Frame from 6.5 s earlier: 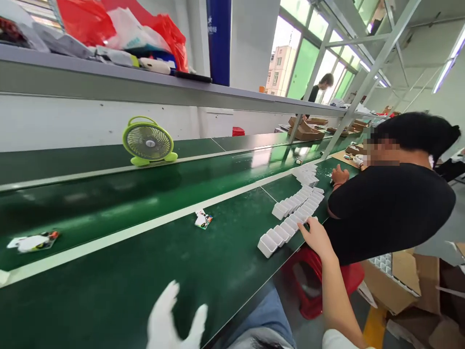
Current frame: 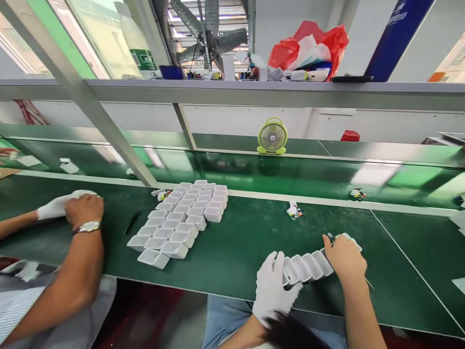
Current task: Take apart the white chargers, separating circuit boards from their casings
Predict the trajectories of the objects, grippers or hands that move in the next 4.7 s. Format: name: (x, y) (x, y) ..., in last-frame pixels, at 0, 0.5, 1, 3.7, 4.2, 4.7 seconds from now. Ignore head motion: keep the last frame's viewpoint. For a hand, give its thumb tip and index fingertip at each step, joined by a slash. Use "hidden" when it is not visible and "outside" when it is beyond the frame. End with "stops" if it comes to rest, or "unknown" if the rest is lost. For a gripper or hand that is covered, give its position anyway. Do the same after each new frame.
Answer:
row of white casings: (312, 265) (227, 240) (228, 222) (234, 203) stops
row of white casings: hidden hidden hidden (435, 278) (434, 281) (310, 262)
thin metal pry tool: (352, 263) (293, 239) (245, 220) (441, 309) (428, 302) (324, 275)
left hand: (293, 283)/(282, 254) (222, 253)/(205, 243) (221, 247)/(204, 237) (435, 242)/(430, 239) (425, 241)/(419, 239) (283, 224)/(279, 220)

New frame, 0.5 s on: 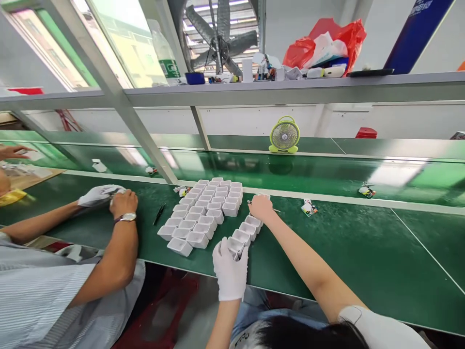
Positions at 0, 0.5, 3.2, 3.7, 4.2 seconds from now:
row of white casings: (245, 234) (244, 217) (248, 201) stops
row of white casings: hidden hidden outside (464, 282) (328, 256)
thin metal pry tool: (308, 235) (260, 216) outside (459, 306) (342, 271)
left hand: (240, 246)/(224, 236) (238, 240)/(223, 231) outside/(460, 241) (454, 242)/(447, 240) (298, 221)/(293, 217)

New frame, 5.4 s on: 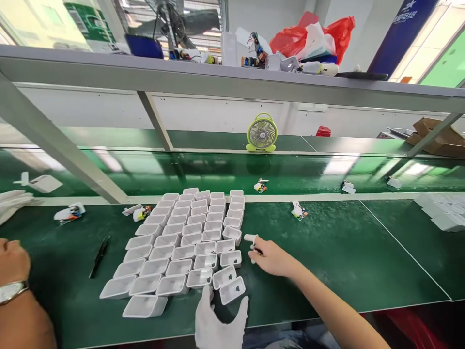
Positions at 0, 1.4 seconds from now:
white charger casing: (232, 290) (280, 278)
circuit board with plug cap: (260, 186) (258, 204)
right hand: (250, 254)/(247, 251) (273, 212)/(269, 204)

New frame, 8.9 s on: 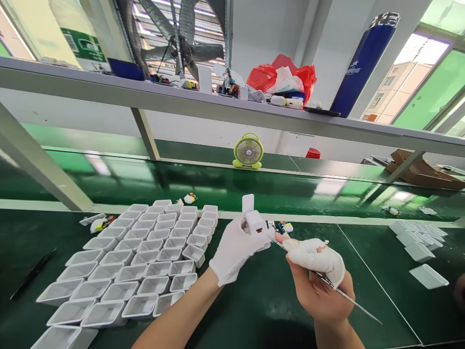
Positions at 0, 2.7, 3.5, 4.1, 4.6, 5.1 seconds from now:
white charger casing: (254, 223) (263, 206) stops
white charger casing: hidden hidden (243, 248) (272, 246) (274, 258) (275, 260)
circuit board with plug cap: (249, 213) (262, 201) stops
circuit board with plug cap: (273, 228) (266, 231) (255, 246) (335, 255) (321, 261) (310, 267)
thin metal pry tool: (331, 284) (285, 241) (313, 253) (383, 281) (369, 295) (357, 306)
left hand: (274, 232)/(261, 228) (246, 267)/(252, 267) (248, 255)/(241, 233) (269, 250)/(277, 225) (276, 267)/(289, 233) (278, 269)/(289, 235)
right hand: (284, 259)/(287, 256) (270, 244)/(270, 234) (251, 249)/(256, 242) (335, 275)/(332, 218) unknown

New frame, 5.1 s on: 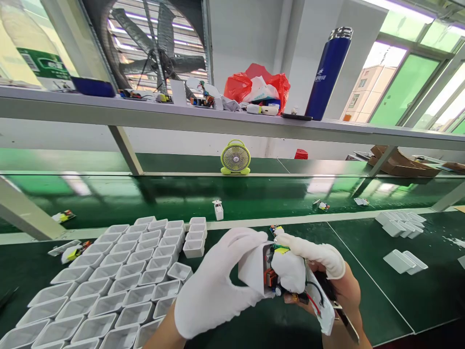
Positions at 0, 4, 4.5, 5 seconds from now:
white charger casing: (256, 269) (262, 267) (270, 269) (269, 296)
circuit board with plug cap: (292, 271) (285, 269) (276, 270) (271, 277)
thin metal pry tool: (337, 306) (326, 297) (318, 293) (323, 285)
left hand: (262, 277)/(268, 242) (287, 292)/(275, 243) (283, 292)/(269, 238) (278, 282)/(274, 259)
right hand: (303, 276)/(288, 247) (289, 273)/(288, 246) (279, 299)/(278, 232) (286, 279)/(279, 235)

